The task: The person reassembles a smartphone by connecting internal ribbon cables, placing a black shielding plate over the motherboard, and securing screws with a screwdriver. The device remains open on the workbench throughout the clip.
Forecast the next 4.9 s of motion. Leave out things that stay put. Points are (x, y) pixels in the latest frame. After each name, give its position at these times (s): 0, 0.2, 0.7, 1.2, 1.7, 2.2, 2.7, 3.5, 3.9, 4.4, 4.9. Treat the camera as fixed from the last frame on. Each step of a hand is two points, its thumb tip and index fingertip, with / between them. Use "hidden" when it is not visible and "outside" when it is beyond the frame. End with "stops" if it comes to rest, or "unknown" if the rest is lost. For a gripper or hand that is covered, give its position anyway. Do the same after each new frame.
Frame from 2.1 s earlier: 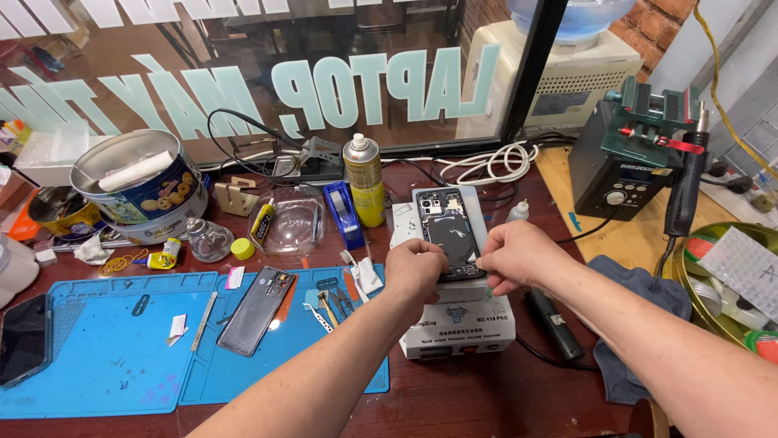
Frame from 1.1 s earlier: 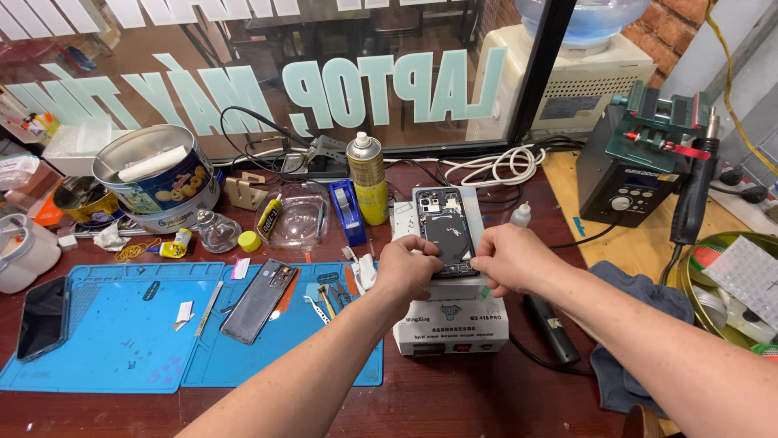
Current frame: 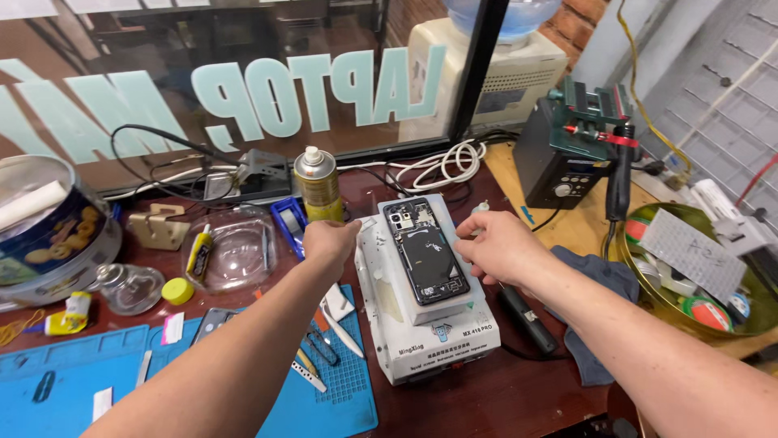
open black smartphone: (424, 249) (424, 249) (424, 249) (424, 249) (424, 249) (424, 249) (424, 249) (437, 245) (435, 241) (441, 236) (440, 236)
small SIM card tray: hidden hidden (419, 191) (421, 193) (419, 193) (419, 195) (417, 194) (415, 192) (421, 176) (433, 169) (431, 155)
left hand: (358, 226)/(350, 237) (358, 227)/(350, 237) (414, 188)/(411, 195) (447, 255)/(382, 209) (446, 256)/(397, 229) (446, 256)/(396, 228) (445, 255)/(398, 228) (453, 245)/(400, 224) (442, 242)/(409, 231) (437, 236)/(437, 222) (433, 235)/(435, 222)
right hand: (459, 247)/(459, 242) (460, 238)/(461, 232) (422, 180)/(419, 186) (423, 184)/(424, 183) (417, 185)/(418, 186) (416, 185)/(417, 186) (417, 191)/(416, 192) (418, 191)/(418, 189) (424, 171)/(421, 168) (438, 167)/(431, 161) (444, 153)/(434, 147)

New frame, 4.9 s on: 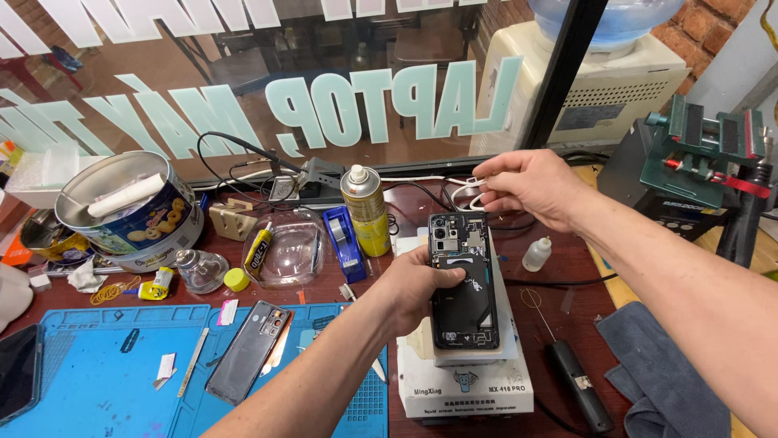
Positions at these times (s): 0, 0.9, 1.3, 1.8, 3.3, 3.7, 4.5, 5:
small SIM card tray: (475, 184) (471, 201) (466, 212) hidden hidden hidden hidden hidden
gold precision screwdriver: (323, 353) (323, 353) (323, 353) (323, 353) (323, 353) (323, 353) (311, 364) (438, 234)
left hand: (462, 272)/(467, 258) (461, 273)/(465, 260) (457, 270)/(462, 258) (447, 266)/(443, 258) (316, 333)/(315, 336) (319, 337)/(313, 331) (319, 328)/(309, 321) (409, 216)/(406, 207)
right hand: (489, 183)/(480, 175) (475, 193)/(469, 191) (479, 221)/(466, 210) (478, 227)/(470, 217) (390, 246)/(389, 245) (423, 278)/(424, 277) (444, 275)/(444, 277) (427, 252)/(428, 242)

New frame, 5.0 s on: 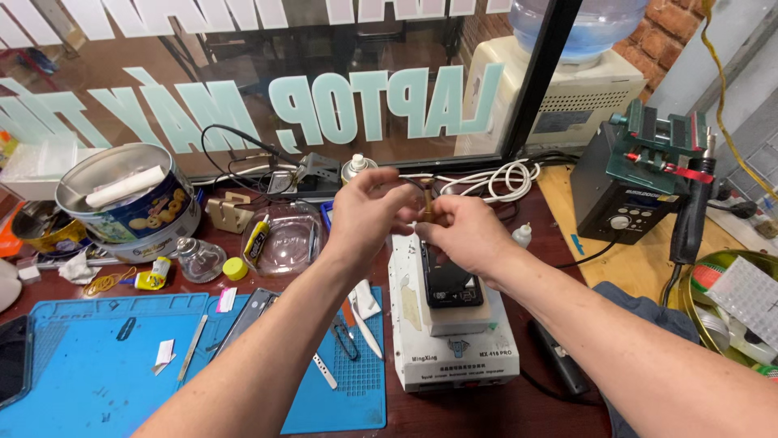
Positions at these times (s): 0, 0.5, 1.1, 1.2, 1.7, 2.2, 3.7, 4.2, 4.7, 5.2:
gold precision screwdriver: (428, 207) (478, 206) (478, 189) (474, 187) (465, 183) (462, 179) (441, 196) (427, 192) (435, 193) (440, 189)
left hand: (399, 196)/(396, 190) (396, 258)/(396, 255) (401, 228)/(398, 223) (408, 222)/(410, 220) (416, 219)/(419, 216) (423, 220)/(424, 217) (413, 258)/(426, 232) (392, 244)/(392, 216) (390, 251)/(397, 247) (400, 249)/(399, 249)
right hand: (416, 228)/(416, 220) (466, 212)/(472, 202) (471, 191)/(511, 154) (466, 186)/(507, 150) (460, 183)/(495, 146) (457, 186)/(479, 137) (437, 189)/(441, 172) (433, 198)/(433, 181) stops

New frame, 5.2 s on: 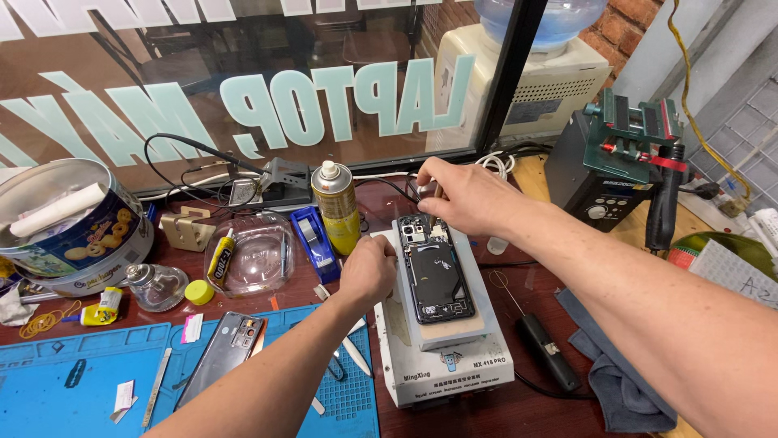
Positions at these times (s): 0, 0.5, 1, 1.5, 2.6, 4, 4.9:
gold precision screwdriver: (434, 195) (433, 194) (428, 193) (451, 195) (427, 197) (403, 203) (408, 204)
left hand: (392, 256)/(390, 256) (390, 256)/(388, 251) (389, 257)/(388, 247) (389, 224)/(392, 221) (395, 235)/(396, 210) (385, 251)/(393, 245) (386, 248)/(385, 252)
right hand: (425, 205)/(424, 184) (425, 203)/(426, 183) (427, 204)/(422, 186) (444, 192)/(445, 172) (427, 204)/(414, 180) (405, 214)/(394, 198) (407, 219)/(404, 204)

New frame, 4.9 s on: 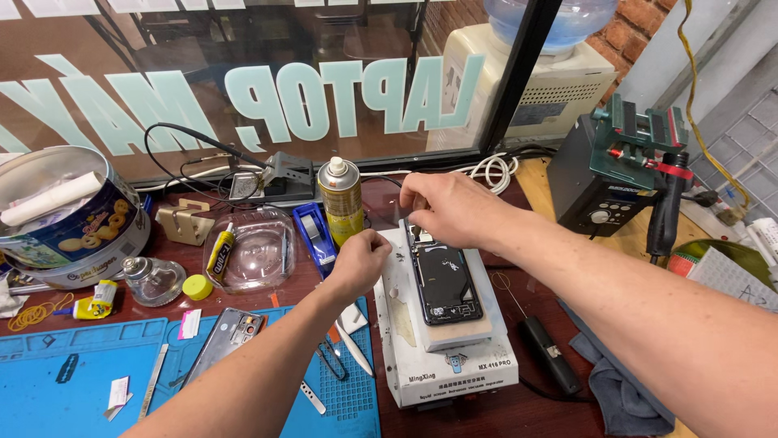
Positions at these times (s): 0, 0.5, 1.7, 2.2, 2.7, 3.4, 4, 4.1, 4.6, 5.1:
gold precision screwdriver: (416, 203) (419, 203) (431, 182) (422, 188) (417, 187) (412, 181) (417, 179) (421, 177) (430, 181) (435, 179)
left hand: (390, 247)/(388, 251) (388, 231)/(389, 236) (396, 207)/(398, 219) (392, 218)/(409, 215) (390, 219)/(408, 211) (385, 253)/(390, 249) (392, 252)/(392, 253) (393, 250)/(393, 252) (385, 233)/(378, 226) (385, 206)/(385, 202)
right hand: (415, 218)/(412, 203) (416, 215)/(409, 197) (429, 183)/(422, 161) (427, 189)/(413, 170) (412, 193)/(415, 179) (412, 185)/(406, 172) (413, 185)/(416, 174) (413, 186)/(414, 169) (425, 178)/(424, 166) (430, 172)/(429, 159)

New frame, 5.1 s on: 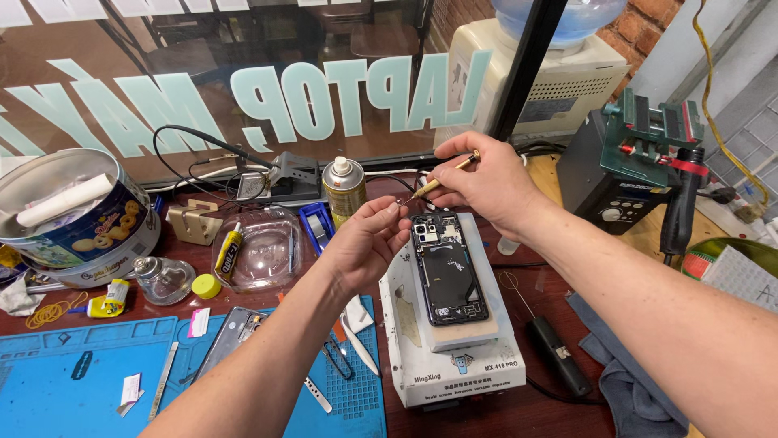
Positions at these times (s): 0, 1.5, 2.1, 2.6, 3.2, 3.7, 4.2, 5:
gold precision screwdriver: (442, 178) (423, 181) (426, 177) (414, 181) (418, 180) (420, 178) (433, 185) (471, 193)
left hand: (392, 205)/(393, 201) (391, 237)/(406, 188) (391, 254)/(395, 236) (391, 255)/(401, 248) (394, 249)/(393, 250) (393, 232)/(386, 224) (399, 226)/(386, 212) (419, 219)/(413, 204)
right hand: (437, 171)/(437, 157) (424, 189)/(410, 176) (415, 190)/(419, 178) (414, 195)/(408, 176) (417, 189)/(416, 178) (411, 184)/(416, 175) (429, 180)/(425, 158) (471, 182)/(472, 161)

